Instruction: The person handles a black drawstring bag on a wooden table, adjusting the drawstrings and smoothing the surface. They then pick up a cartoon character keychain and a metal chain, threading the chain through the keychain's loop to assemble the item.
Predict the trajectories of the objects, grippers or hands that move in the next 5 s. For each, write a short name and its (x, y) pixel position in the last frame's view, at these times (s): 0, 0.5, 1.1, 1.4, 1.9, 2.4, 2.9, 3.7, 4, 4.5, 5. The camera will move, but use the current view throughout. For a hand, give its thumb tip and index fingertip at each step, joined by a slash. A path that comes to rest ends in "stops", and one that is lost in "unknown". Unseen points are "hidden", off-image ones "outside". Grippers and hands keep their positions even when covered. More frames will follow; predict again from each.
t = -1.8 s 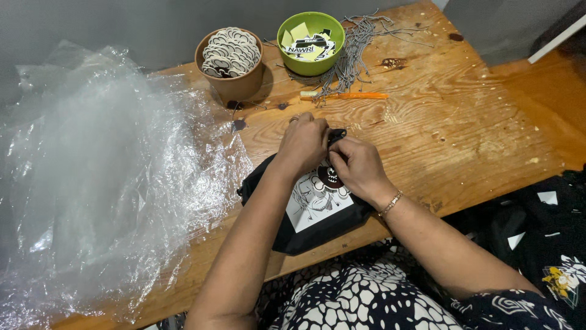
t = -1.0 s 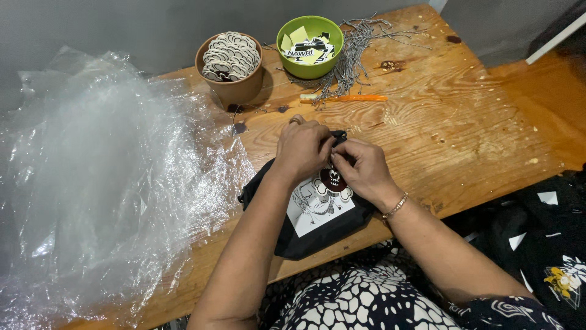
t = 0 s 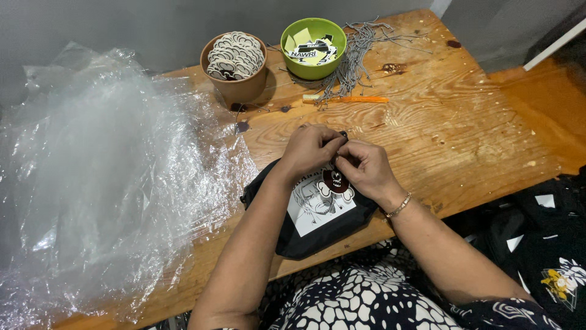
cartoon skull keychain with metal chain: (335, 182) (333, 182) (333, 182) (332, 181) (326, 173) (320, 166) stops
left hand: (344, 142)/(346, 141) (319, 142)/(330, 145) (303, 146)/(308, 147) (304, 141)/(306, 144) (308, 143)/(305, 135) (299, 140)/(301, 134) (303, 142)/(305, 144) stops
right hand: (335, 158)/(338, 162) (332, 159)/(333, 163) (331, 159)/(332, 162) (330, 157)/(331, 161) (325, 148)/(324, 147) (320, 140)/(316, 135) (313, 141)/(314, 143) (308, 143)/(312, 141) (306, 142)/(313, 143) (308, 141)/(310, 142) (304, 143)/(305, 142)

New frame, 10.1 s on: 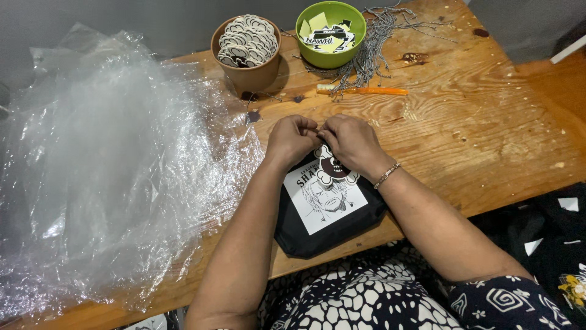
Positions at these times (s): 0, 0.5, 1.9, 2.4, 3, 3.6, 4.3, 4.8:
left hand: (317, 144)/(315, 129) (317, 141)/(321, 135) (315, 138)/(319, 132) (316, 135)/(317, 134) (314, 137)/(313, 140) (313, 136)/(311, 143) (316, 142)/(316, 144) (318, 141)/(317, 142)
right hand: (324, 132)/(328, 134) (324, 135)/(327, 137) (323, 136)/(323, 132) (321, 136)/(322, 133) (320, 138)/(322, 135) (320, 141)/(321, 137) (326, 146)/(323, 137) (324, 144)/(321, 139)

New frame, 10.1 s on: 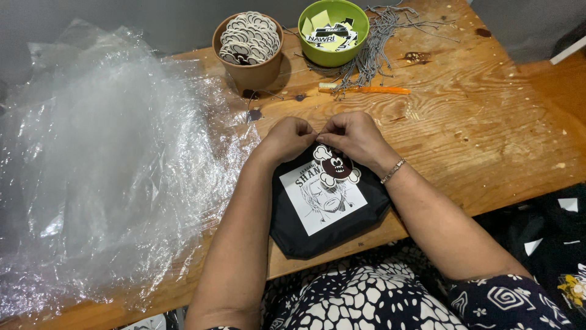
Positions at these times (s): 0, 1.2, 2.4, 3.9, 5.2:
left hand: (315, 137)/(313, 142) (315, 127)/(312, 137) (318, 125)/(319, 129) (328, 125)/(326, 130) (330, 131)/(326, 130)
right hand: (321, 137)/(322, 134) (329, 145)/(323, 137) (332, 120)/(328, 118) (324, 136)/(324, 132) (333, 134)/(330, 128)

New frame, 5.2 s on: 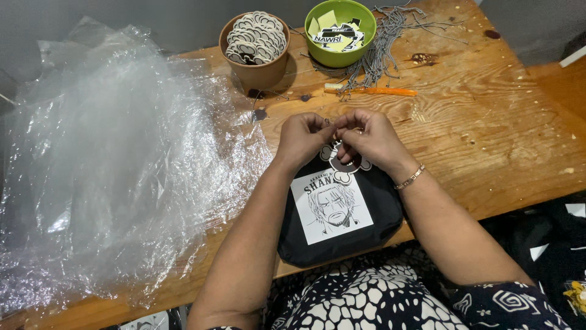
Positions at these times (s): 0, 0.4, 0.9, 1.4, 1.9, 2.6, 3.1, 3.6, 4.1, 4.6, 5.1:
left hand: (335, 132)/(331, 131) (333, 128)/(331, 126) (334, 127)/(330, 128) (338, 131)/(336, 129) (336, 124)/(338, 126) (325, 130)/(338, 128) (328, 131)/(332, 133) (324, 130)/(325, 139) (329, 132)/(325, 143) (334, 128)/(329, 143) (330, 134)/(335, 129)
right hand: (338, 136)/(335, 129) (330, 136)/(333, 136) (334, 137)/(336, 134) (337, 131)/(335, 130) (335, 131)/(335, 134) (333, 133)/(326, 128) (332, 130)/(327, 129) (333, 148)/(335, 142) (333, 136)/(342, 126) (330, 143)/(333, 136) (334, 134)/(334, 126)

